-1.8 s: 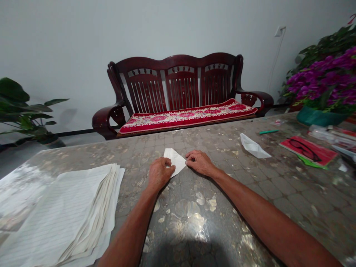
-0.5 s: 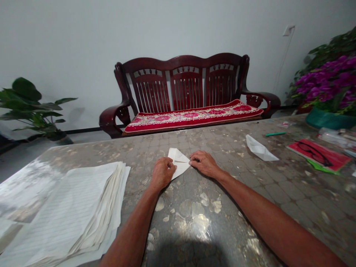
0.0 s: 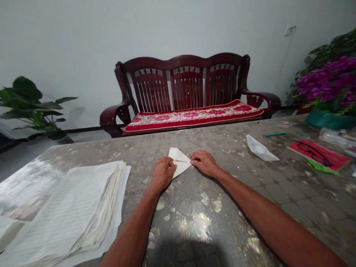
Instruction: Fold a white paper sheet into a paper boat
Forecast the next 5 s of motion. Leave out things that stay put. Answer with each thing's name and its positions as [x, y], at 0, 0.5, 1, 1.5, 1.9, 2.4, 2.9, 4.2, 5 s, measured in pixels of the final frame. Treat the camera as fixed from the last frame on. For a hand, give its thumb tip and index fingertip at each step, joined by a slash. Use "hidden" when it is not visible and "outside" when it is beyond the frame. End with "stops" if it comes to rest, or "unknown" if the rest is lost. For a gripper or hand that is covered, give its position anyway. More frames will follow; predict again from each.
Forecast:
left hand: [174, 165]/[173, 169] [175, 166]/[175, 168] [175, 166]/[175, 168] [174, 166]/[176, 160] [175, 165]/[175, 157] [178, 166]/[177, 162] [181, 170]/[177, 162] [180, 169]/[181, 163] [180, 168]/[182, 162]

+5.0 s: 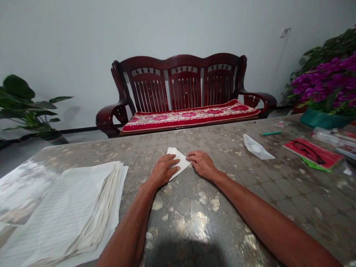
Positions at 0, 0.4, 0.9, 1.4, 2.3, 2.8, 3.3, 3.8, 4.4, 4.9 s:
left hand: [178, 168]/[180, 161] [178, 168]/[180, 161] [179, 167]/[180, 161] [178, 168]/[180, 161] [179, 168]/[180, 162] [178, 168]/[180, 162] [179, 168]/[180, 161] [182, 166]/[182, 162] [172, 177]/[172, 167] [180, 173]/[181, 162]
right hand: [191, 161]/[186, 161] [189, 174]/[183, 174] [194, 169]/[187, 168] [186, 162]/[189, 159] [182, 157]/[175, 150] [187, 162]/[179, 158] [186, 161]/[184, 159] stops

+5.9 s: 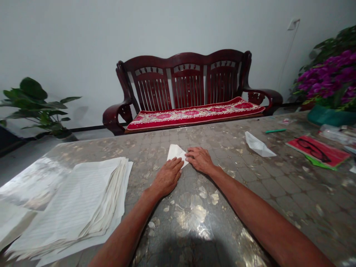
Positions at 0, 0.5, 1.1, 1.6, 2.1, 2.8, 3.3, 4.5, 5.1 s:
left hand: [180, 171]/[184, 163] [181, 168]/[184, 160] [181, 168]/[183, 159] [181, 168]/[184, 159] [181, 168]/[184, 160] [181, 168]/[184, 160] [181, 157]/[182, 156] [176, 164]/[175, 154] [171, 168]/[170, 155]
right hand: [186, 159]/[185, 156] [186, 158]/[185, 156] [191, 159]/[186, 157] [182, 149]/[185, 143] [178, 144]/[180, 139] [190, 155]/[191, 146] [190, 157]/[186, 155] stops

